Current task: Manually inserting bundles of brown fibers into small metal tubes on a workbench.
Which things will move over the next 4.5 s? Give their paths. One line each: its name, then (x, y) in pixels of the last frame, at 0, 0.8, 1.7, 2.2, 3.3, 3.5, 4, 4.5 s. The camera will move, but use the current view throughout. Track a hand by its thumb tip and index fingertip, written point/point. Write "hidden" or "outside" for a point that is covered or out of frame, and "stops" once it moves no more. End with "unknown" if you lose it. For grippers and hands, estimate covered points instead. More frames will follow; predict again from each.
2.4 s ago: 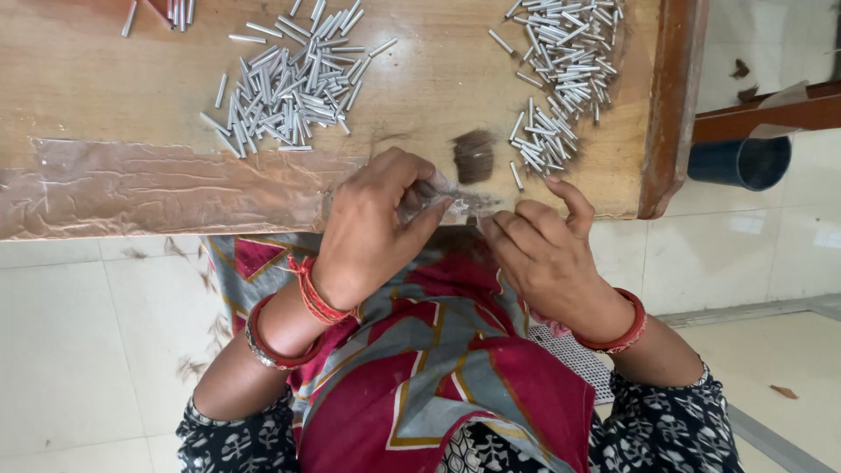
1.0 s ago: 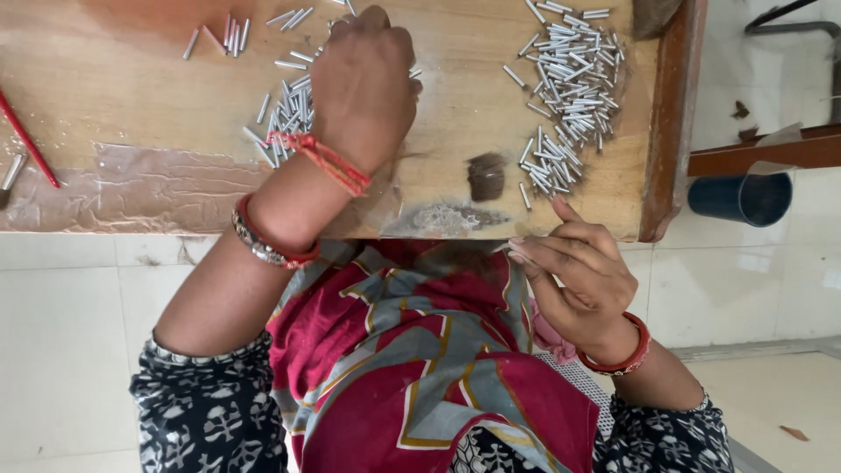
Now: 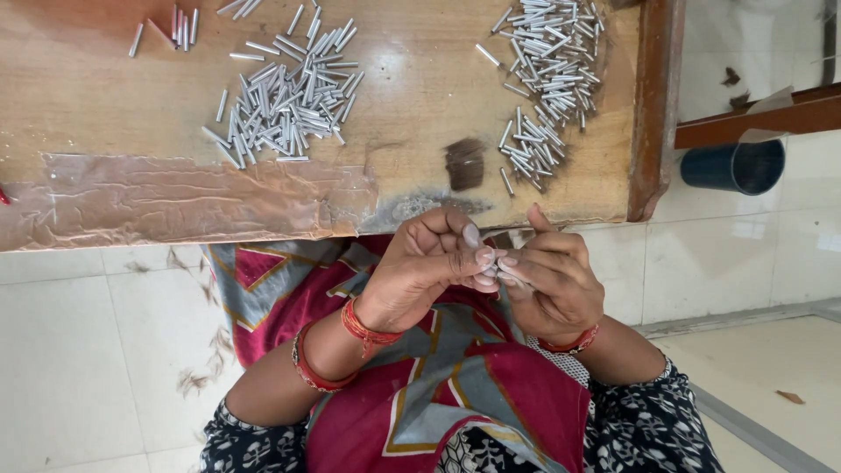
small metal tube: (493, 268) (487, 250) (484, 229) (482, 220) hidden hidden hidden hidden
small brown fiber tuft: (499, 265) (489, 235) (478, 216) (473, 207) hidden hidden hidden hidden
left hand: (475, 252)/(473, 241) (469, 244)/(460, 234) (479, 231)/(476, 226) (472, 214)/(465, 211) (483, 204)/(490, 168) (488, 216)/(488, 168) (485, 194)/(477, 163) (472, 250)/(463, 235)
right hand: (500, 270)/(504, 257) (487, 262)/(496, 220) (411, 221)/(399, 209) (497, 220)/(493, 207) (503, 232)/(504, 225) (502, 231)/(505, 227) (499, 243)/(495, 224) (499, 255)/(496, 246)

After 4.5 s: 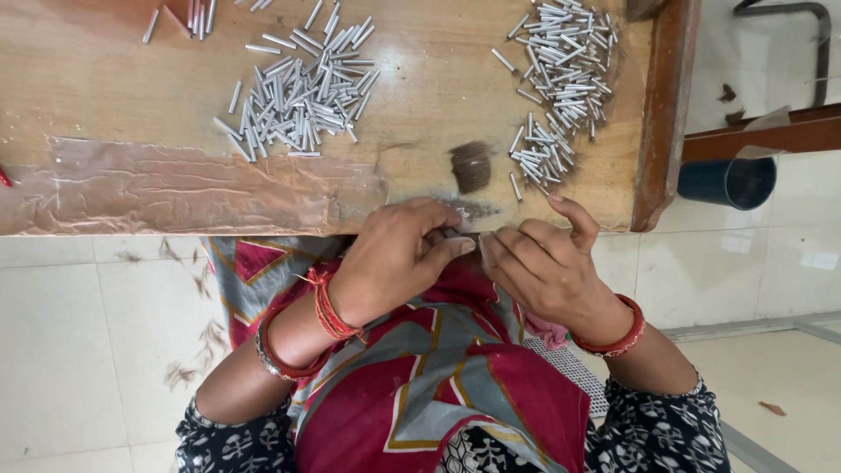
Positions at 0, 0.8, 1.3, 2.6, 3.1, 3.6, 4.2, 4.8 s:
small metal tube: hidden hidden hidden (487, 245) (491, 253) (491, 255) (511, 212) hidden
small brown fiber tuft: (470, 238) (488, 245) (492, 243) (494, 241) (491, 241) (486, 245) (492, 206) hidden
left hand: (463, 244)/(454, 229) (479, 253)/(481, 252) (354, 116)/(352, 99) (468, 238)/(461, 224) (474, 249)/(465, 236) (476, 251)/(470, 243) (481, 218)/(478, 207) (468, 193)/(475, 180)
right hand: (492, 252)/(488, 242) (511, 258)/(501, 242) (512, 245)/(507, 231) (503, 249)/(499, 234) (497, 265)/(502, 232) (504, 263)/(497, 243) (533, 226)/(529, 213) (523, 232)/(487, 217)

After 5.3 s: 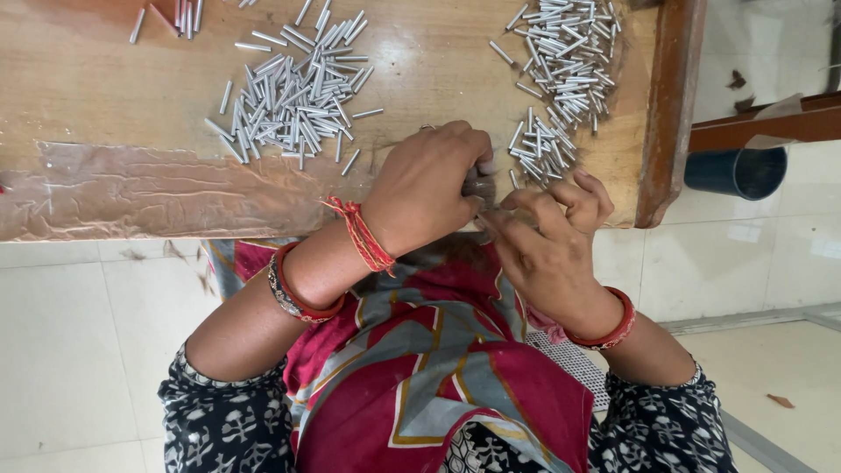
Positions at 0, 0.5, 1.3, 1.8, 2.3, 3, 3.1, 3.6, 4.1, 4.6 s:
small metal tube: (368, 113) (368, 113) (368, 113) (368, 113) (377, 108) (489, 258) (490, 259) (482, 245) (485, 255) (491, 266)
small brown fiber tuft: hidden (478, 221) (470, 237) (477, 247) (486, 246) (497, 254) (497, 256) (487, 239) (486, 241) (484, 256)
left hand: (469, 196)/(477, 164) (474, 182)/(479, 149) (462, 247)/(453, 234) (470, 256)/(474, 254) (350, 113)/(356, 105) (469, 244)/(469, 229) (468, 244)/(467, 230) (462, 237)/(457, 222) (467, 250)/(460, 238) (473, 256)/(464, 248)
right hand: (493, 227)/(488, 218) (495, 235)/(492, 221) (492, 248)/(486, 241) (498, 263)/(489, 244) (510, 248)/(504, 233) (500, 263)/(500, 253) (501, 262)/(500, 254) (498, 250)/(493, 235) (487, 274)/(497, 229) (505, 273)/(496, 253)

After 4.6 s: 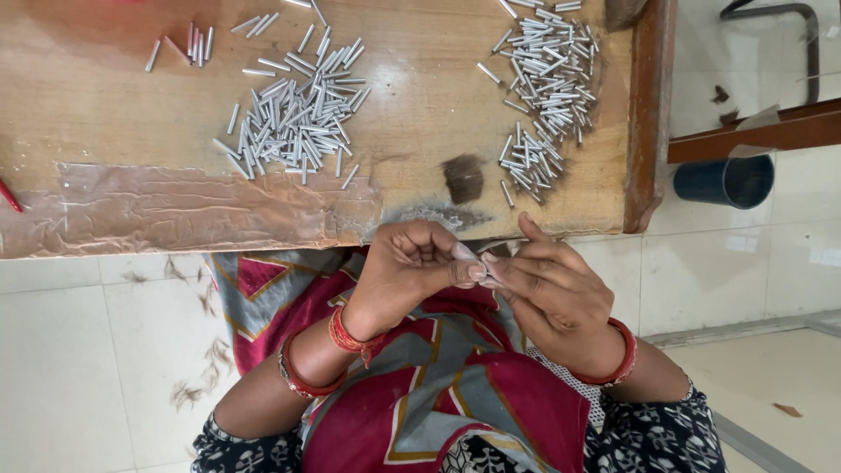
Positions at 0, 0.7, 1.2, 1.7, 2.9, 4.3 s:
small metal tube: (350, 176) (350, 176) (350, 176) (350, 176) (350, 176) (487, 276)
small brown fiber tuft: hidden hidden hidden (469, 235) (467, 257) (495, 274)
left hand: (470, 267)/(461, 260) (467, 200)/(463, 187) (465, 215)/(467, 180) (462, 196)/(462, 165) (462, 267)/(462, 265) (468, 260)/(468, 247)
right hand: (502, 283)/(492, 264) (519, 233)/(484, 218) (489, 242)/(481, 229) (485, 246)/(483, 237) (483, 278)/(475, 249) (500, 279)/(501, 270)

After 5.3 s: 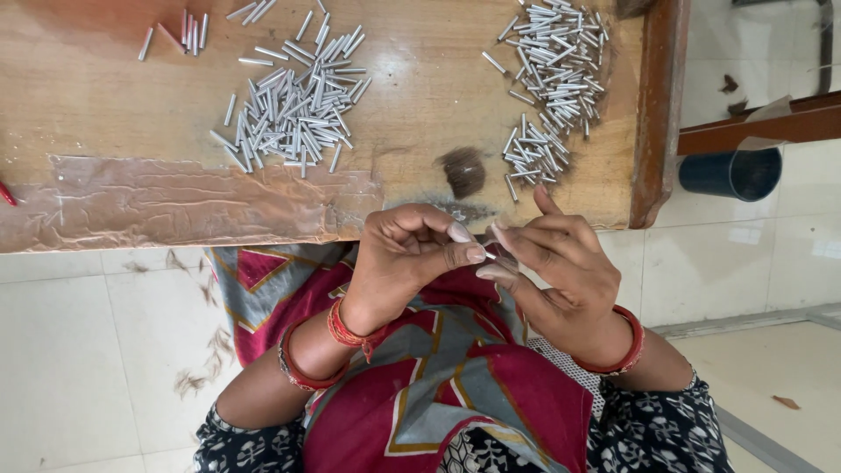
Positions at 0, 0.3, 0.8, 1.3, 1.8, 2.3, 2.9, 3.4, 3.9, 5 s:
small metal tube: (489, 255) (491, 261) (513, 211) hidden hidden hidden hidden hidden hidden hidden
small metal tube: (335, 158) (335, 158) (335, 158) (335, 158) (335, 158) (335, 158) (335, 158) (335, 158) (335, 158) (491, 265)
small brown fiber tuft: (489, 242) (484, 247) (494, 208) hidden hidden hidden hidden hidden hidden hidden
small brown fiber tuft: hidden hidden hidden hidden hidden (473, 224) (466, 227) (474, 247) (475, 252) (498, 261)
left hand: (469, 252)/(460, 240) (472, 255)/(465, 238) (475, 222)/(473, 207) (474, 194)/(469, 181) (466, 200)/(471, 168) (469, 187)/(470, 148) (433, 216)/(417, 197) (462, 253)/(458, 243) (467, 262)/(468, 258) (472, 250)/(469, 238)
right hand: (488, 270)/(498, 227) (501, 269)/(494, 245) (535, 225)/(527, 211) (523, 227)/(484, 210) (493, 232)/(486, 217) (491, 237)/(485, 228) (487, 248)/(479, 226) (489, 259)/(487, 249) (504, 265)/(485, 251) (501, 268)/(504, 259)

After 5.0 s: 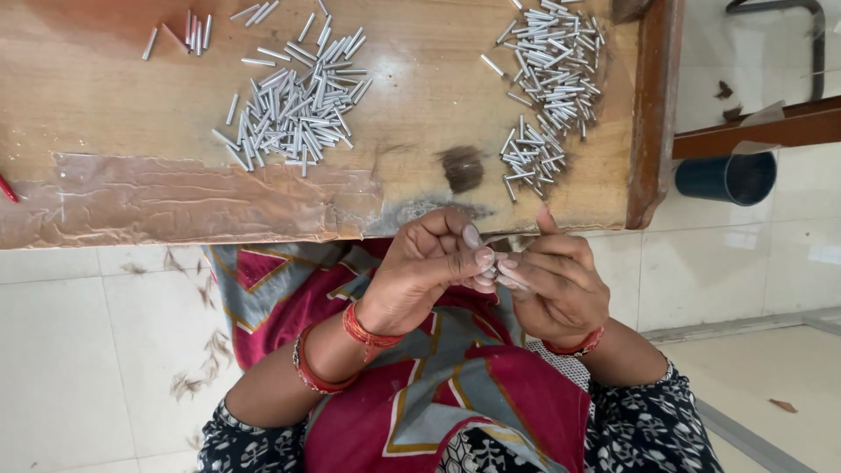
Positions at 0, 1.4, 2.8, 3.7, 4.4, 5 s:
brown fiber stack: (461, 168) (461, 168) (474, 200) (473, 207) (473, 188) (473, 193)
small brown fiber tuft: (499, 265) (485, 249) hidden hidden hidden hidden
left hand: (475, 254)/(471, 242) (471, 256)/(463, 242) (431, 221)/(444, 169) (475, 231)/(479, 195) (468, 211)/(470, 182) (449, 243)/(448, 171)
right hand: (502, 272)/(506, 263) (500, 274)/(491, 252) (481, 232)/(488, 164) (493, 229)/(486, 204) (518, 223)/(526, 210) (553, 276)/(542, 161)

